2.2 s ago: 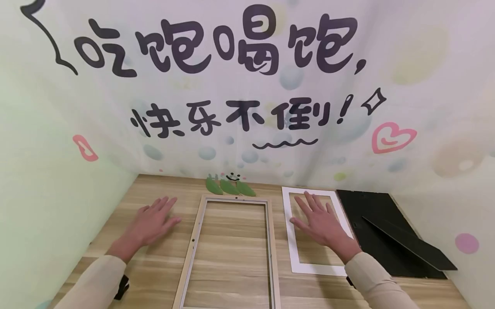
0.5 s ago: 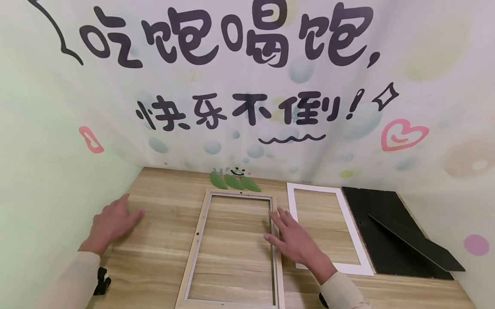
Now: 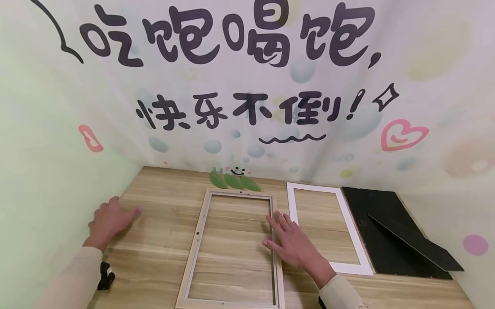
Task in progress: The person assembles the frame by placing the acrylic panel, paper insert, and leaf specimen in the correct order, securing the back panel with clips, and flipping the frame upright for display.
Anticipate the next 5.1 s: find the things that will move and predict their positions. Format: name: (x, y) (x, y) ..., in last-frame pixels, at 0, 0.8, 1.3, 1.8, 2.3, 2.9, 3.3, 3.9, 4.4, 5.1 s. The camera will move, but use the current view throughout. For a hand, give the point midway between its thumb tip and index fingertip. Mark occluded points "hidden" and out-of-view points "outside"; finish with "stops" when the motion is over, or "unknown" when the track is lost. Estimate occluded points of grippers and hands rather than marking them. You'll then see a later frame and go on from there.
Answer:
clear acrylic panel: (143, 233) (143, 233) (143, 233) (143, 232) (144, 231) (144, 230) (144, 228) (143, 225) (145, 221) (146, 218)
left hand: (129, 204) (130, 213) (130, 214) (127, 212) (126, 212) (119, 214) (113, 209) (109, 203) (111, 198) (115, 195)

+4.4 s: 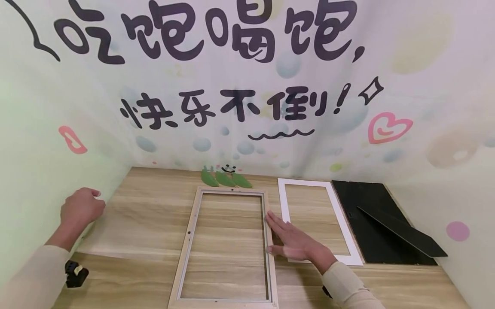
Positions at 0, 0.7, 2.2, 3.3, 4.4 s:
clear acrylic panel: (133, 223) (135, 219) (164, 215) (200, 229) (222, 236)
left hand: (97, 201) (101, 197) (133, 201) (162, 218) (180, 226)

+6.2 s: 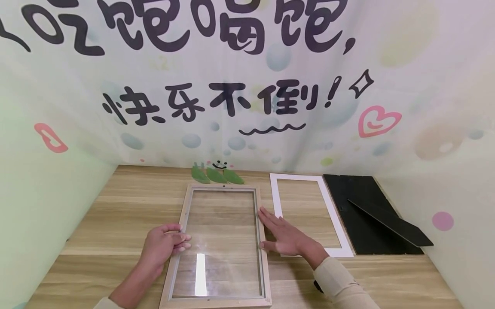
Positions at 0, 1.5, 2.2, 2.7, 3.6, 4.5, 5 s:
left hand: (183, 232) (183, 237) (185, 238) (186, 233) (185, 232) (185, 206) (190, 197)

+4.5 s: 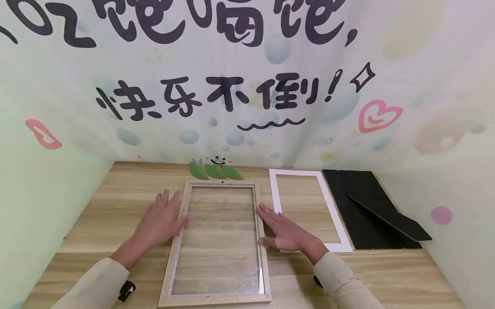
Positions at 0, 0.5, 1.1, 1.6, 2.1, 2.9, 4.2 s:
left hand: (183, 203) (188, 194) (223, 185) (253, 185) (271, 191) (272, 202) (278, 201)

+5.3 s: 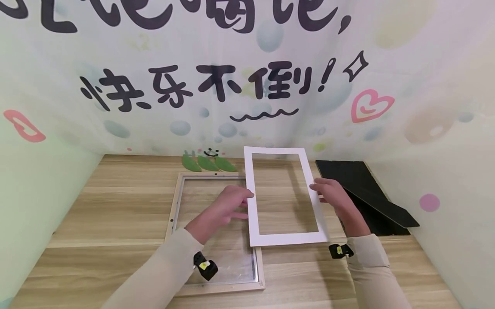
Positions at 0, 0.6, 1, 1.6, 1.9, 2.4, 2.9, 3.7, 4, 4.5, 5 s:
white paper mat insert: (282, 194) (258, 200) (240, 205) (221, 213) (218, 217) (212, 220) (212, 222) stops
left hand: (251, 195) (223, 200) (204, 202) (184, 213) (178, 217) (176, 221) (176, 224) (176, 224) (173, 217) (175, 221) (174, 222)
right hand: (311, 183) (290, 190) (275, 196) (258, 204) (254, 206) (252, 217) (249, 220) (248, 215) stops

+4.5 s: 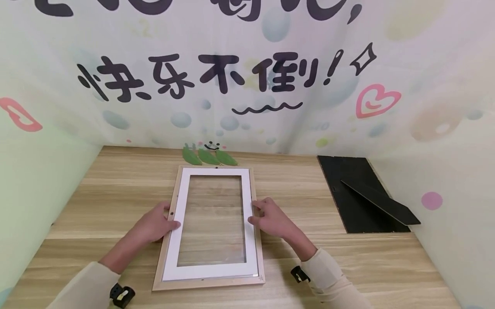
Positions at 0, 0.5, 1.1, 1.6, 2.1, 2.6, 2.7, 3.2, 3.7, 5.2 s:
right hand: (250, 210) (250, 210) (254, 192) (254, 162) (249, 157) (243, 154) (242, 155) stops

